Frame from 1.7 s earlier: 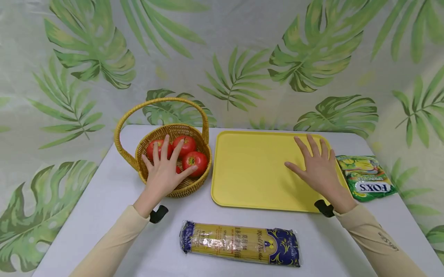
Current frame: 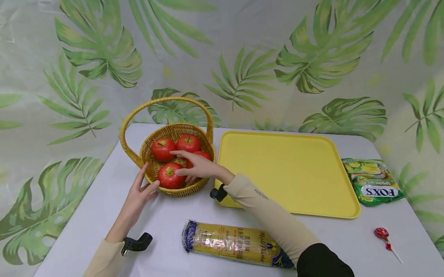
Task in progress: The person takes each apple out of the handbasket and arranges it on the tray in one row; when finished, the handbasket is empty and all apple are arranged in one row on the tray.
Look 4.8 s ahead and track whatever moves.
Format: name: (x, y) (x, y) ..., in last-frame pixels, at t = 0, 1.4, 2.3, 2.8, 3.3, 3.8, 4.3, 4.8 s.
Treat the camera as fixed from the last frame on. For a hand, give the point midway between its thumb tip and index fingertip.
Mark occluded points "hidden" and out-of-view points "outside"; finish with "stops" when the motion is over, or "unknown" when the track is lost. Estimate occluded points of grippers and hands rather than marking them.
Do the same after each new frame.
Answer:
red apple: (171, 176) (171, 170) (214, 146) (236, 148) (236, 158) stops
right hand: (177, 163) (170, 166) (216, 141) (237, 143) (236, 153) (236, 155) (236, 144) (203, 154)

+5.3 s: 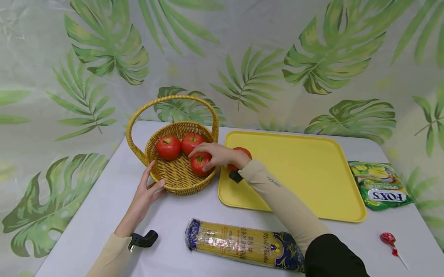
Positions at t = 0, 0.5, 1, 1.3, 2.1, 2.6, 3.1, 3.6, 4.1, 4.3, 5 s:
red apple: (202, 163) (201, 164) (199, 158) (213, 151) (269, 150) (272, 162) stops
right hand: (200, 163) (200, 166) (198, 156) (211, 150) (267, 147) (269, 159) (267, 162) (267, 156) (235, 147) (217, 147) (195, 136)

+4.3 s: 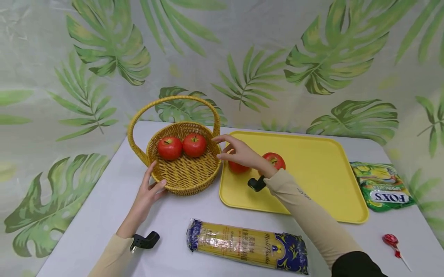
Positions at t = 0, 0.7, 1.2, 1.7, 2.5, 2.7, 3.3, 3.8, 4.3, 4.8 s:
red apple: (194, 145) (194, 145) (194, 145) (194, 146) (188, 144) (189, 146) (218, 148) (258, 146) (295, 150) (302, 166)
right hand: (218, 148) (197, 136) (193, 139) (194, 141) (188, 138) (189, 141) (220, 144) (260, 142) (297, 145) (306, 161)

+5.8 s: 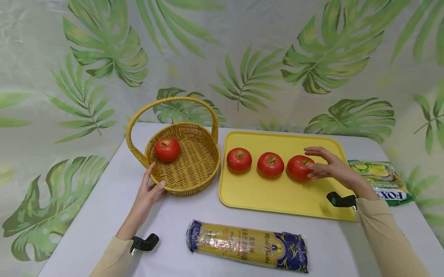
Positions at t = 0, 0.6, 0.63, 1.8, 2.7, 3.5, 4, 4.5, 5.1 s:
red apple: (167, 149) (167, 149) (167, 149) (167, 149) (165, 149) (172, 148) (202, 150) (246, 148) (299, 150)
right hand: (308, 157) (270, 155) (266, 156) (182, 141) (170, 143) (176, 142) (205, 143) (252, 141) (306, 143)

